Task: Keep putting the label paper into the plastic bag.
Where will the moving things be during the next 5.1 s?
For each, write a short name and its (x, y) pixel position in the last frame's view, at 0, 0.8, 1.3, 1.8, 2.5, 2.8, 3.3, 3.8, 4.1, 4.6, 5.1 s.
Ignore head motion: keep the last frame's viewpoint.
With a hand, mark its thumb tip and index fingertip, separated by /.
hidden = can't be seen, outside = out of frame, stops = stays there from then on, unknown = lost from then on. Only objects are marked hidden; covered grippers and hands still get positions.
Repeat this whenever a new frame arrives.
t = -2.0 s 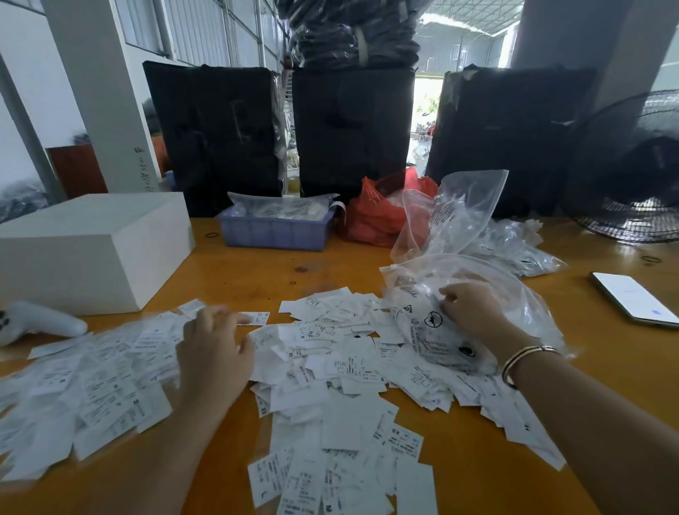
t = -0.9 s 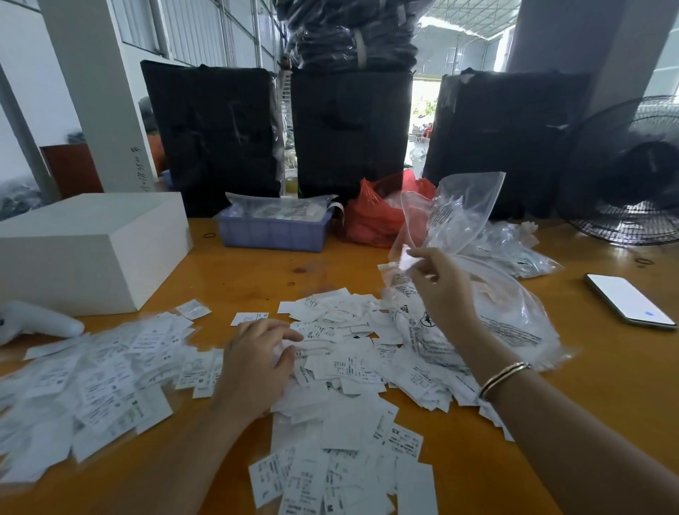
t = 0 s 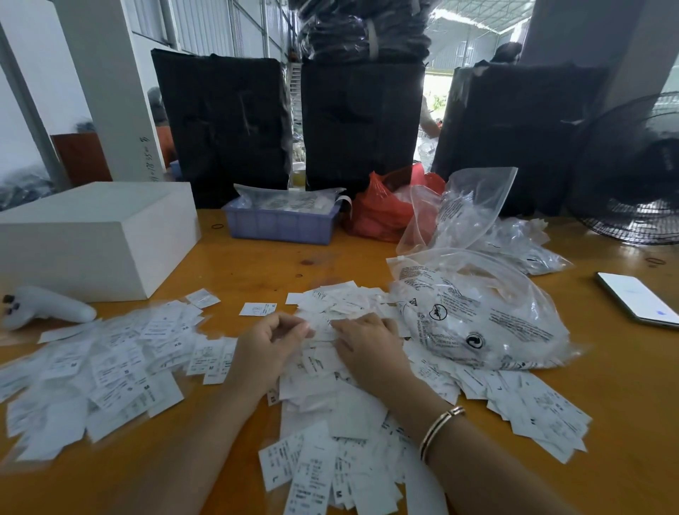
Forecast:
white printed label: hidden (343, 321) (341, 332) (339, 338) (352, 304) (349, 305) (347, 316) (348, 318) (351, 312) (352, 313) (337, 332)
left hand: (308, 322)/(308, 326) (299, 307)/(311, 316) (325, 329)/(328, 325) (305, 313)/(308, 313) (333, 344)/(324, 336) (334, 343)/(325, 335) (326, 336)/(320, 330) (323, 334)/(322, 331) (325, 336)/(319, 332) (322, 332)/(316, 327) (322, 330)/(317, 326)
right hand: (338, 330)/(330, 313) (358, 322)/(349, 321) (334, 321)/(331, 327) (338, 322)/(336, 325) (348, 308)/(355, 289) (344, 309)/(349, 297) (345, 317)/(341, 307) (351, 313)/(343, 306) (351, 312)/(349, 303) (354, 310)/(350, 302) (339, 325)/(332, 320)

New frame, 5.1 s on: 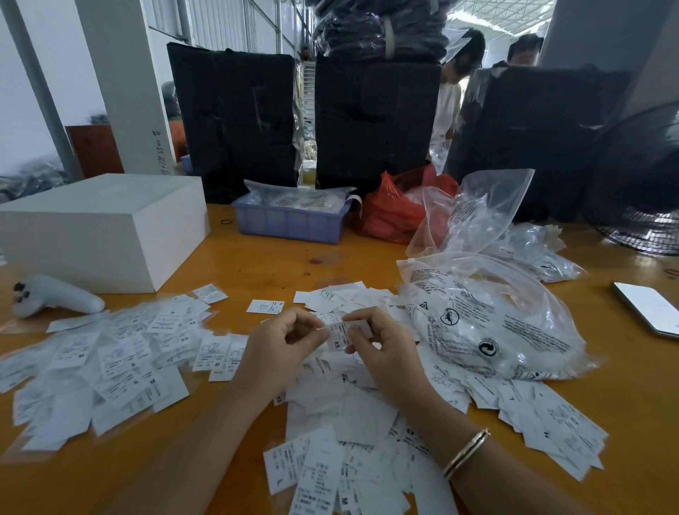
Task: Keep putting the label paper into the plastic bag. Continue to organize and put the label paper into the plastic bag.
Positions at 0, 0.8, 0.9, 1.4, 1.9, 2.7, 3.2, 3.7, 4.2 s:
small clear plastic bag: (335, 334) (320, 335) (296, 325) hidden hidden hidden hidden hidden hidden
white printed label: (346, 333) (320, 335) (296, 325) hidden hidden hidden hidden hidden hidden
white printed label: hidden hidden hidden hidden hidden hidden (350, 327) (364, 309) (360, 310)
left hand: (330, 331)/(325, 327) (320, 318)/(320, 319) (300, 306)/(299, 307) (244, 319)/(244, 306) (305, 335)/(312, 330) (319, 330)/(321, 328) (307, 315)/(315, 322) (311, 321)/(320, 325) (313, 319)/(320, 325)
right hand: (348, 327)/(341, 322) (340, 331)/(324, 326) (369, 304)/(355, 296) (451, 299)/(460, 308) (480, 279)/(481, 303) (347, 306)/(334, 306) (349, 322)/(355, 326) (371, 305)/(368, 306) (367, 307)/(363, 307)

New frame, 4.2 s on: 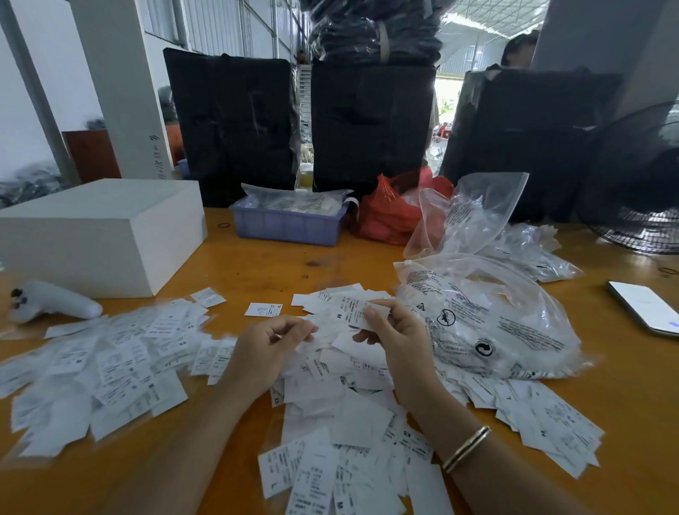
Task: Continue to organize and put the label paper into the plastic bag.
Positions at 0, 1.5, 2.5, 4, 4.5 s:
small clear plastic bag: (324, 326) (275, 338) (225, 344) hidden hidden
white printed label: (358, 312) (275, 338) (225, 344) hidden hidden
small clear plastic bag: hidden hidden hidden (313, 325) (332, 331)
left hand: (311, 321)/(318, 327) (277, 312)/(276, 303) (217, 323)/(218, 309) (297, 313)/(305, 320) (325, 333)/(324, 322)
right hand: (364, 309)/(361, 309) (452, 269)/(442, 256) (471, 294)/(479, 315) (339, 312)/(323, 312) (351, 318)/(354, 292)

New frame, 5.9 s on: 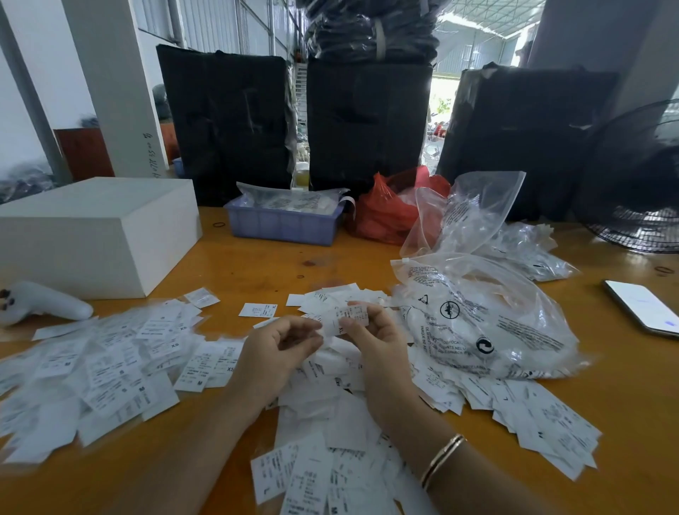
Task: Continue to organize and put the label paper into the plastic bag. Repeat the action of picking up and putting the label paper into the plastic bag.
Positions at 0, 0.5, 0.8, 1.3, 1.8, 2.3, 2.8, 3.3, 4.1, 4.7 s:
small clear plastic bag: (329, 325) (330, 328) (330, 325) (326, 325) (318, 329) (309, 343) (245, 338) hidden hidden hidden
white printed label: (349, 316) (349, 315) (351, 313) (342, 319) (322, 324) (309, 343) (245, 338) hidden hidden hidden
left hand: (322, 339)/(322, 325) (323, 338)/(323, 324) (323, 337)/(325, 324) (318, 331)/(318, 320) (313, 325)/(312, 318) (307, 326)/(309, 323) (251, 311)/(246, 308) (258, 329)/(241, 315) (303, 322)/(310, 314) (305, 323)/(309, 320)
right hand: (338, 320)/(343, 312) (340, 318)/(344, 312) (346, 312)/(349, 313) (336, 318)/(339, 316) (329, 327)/(328, 316) (336, 350)/(305, 331) (464, 253)/(451, 242) (450, 300)/(450, 301) (343, 315)/(336, 303) (353, 304)/(341, 310)

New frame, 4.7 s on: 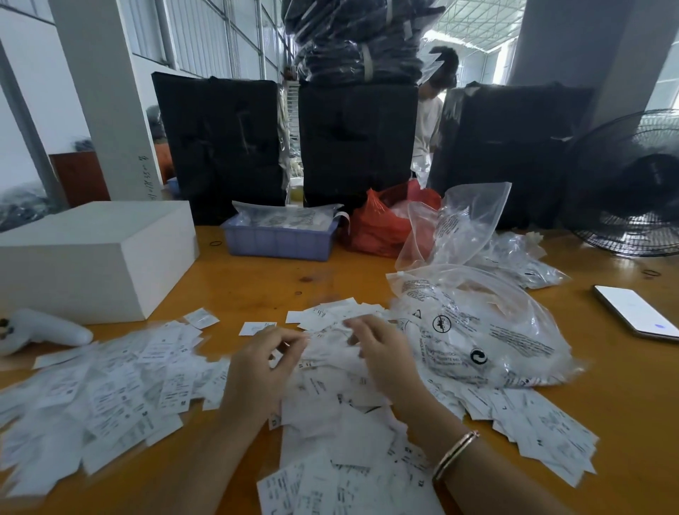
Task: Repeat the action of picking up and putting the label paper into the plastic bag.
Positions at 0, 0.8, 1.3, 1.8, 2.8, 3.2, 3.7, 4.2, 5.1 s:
small clear plastic bag: (324, 342) (311, 347) (303, 349) (324, 350) (323, 345) (323, 343) (318, 337) (315, 344) (309, 367)
white printed label: hidden hidden (331, 366) (335, 355) (361, 325) (356, 327) (346, 330) (330, 342) (309, 367)
left hand: (306, 340)/(309, 338) (294, 335)/(288, 374) (286, 329)/(289, 360) (323, 355)/(323, 350) (311, 342)/(317, 346) (315, 344)/(317, 345) (310, 338)/(308, 333) (307, 337)/(303, 323) (313, 345)/(309, 326)
right hand: (352, 320)/(340, 326) (355, 333)/(344, 321) (321, 352)/(312, 357) (320, 355)/(324, 364) (352, 326)/(353, 332) (350, 323)/(344, 335) (343, 327)/(329, 344) (329, 338)/(328, 369) (318, 352)/(314, 353)

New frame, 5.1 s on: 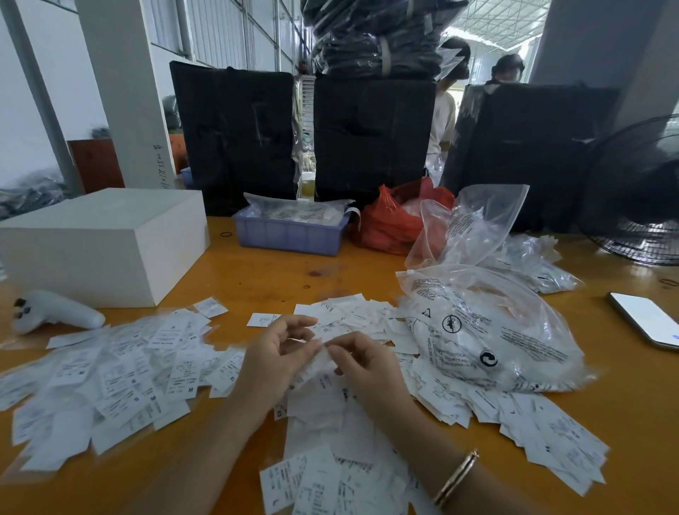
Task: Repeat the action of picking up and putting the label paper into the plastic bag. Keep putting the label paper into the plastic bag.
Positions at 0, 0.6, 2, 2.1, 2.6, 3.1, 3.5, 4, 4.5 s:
small clear plastic bag: (316, 361) (266, 342) hidden hidden hidden hidden hidden hidden hidden
white printed label: (316, 361) (266, 342) hidden hidden hidden hidden hidden hidden hidden
small clear plastic bag: hidden hidden (467, 273) (448, 263) (321, 342) (314, 328) (320, 341) (319, 343) (324, 331)
left hand: (321, 339)/(318, 320) (281, 334)/(270, 313) (322, 352)/(324, 334) (319, 345)/(319, 328) (318, 339)/(320, 339) (308, 336)/(306, 326) (317, 348)/(311, 350) (312, 347)/(311, 326) (309, 327)/(306, 330)
right hand: (326, 346)/(322, 347) (463, 272)/(453, 259) (480, 270)/(475, 291) (456, 259)/(451, 263) (327, 331)/(327, 311) (340, 335)/(325, 320) (364, 327)/(344, 325) (357, 314)/(350, 320) (351, 315)/(342, 315)

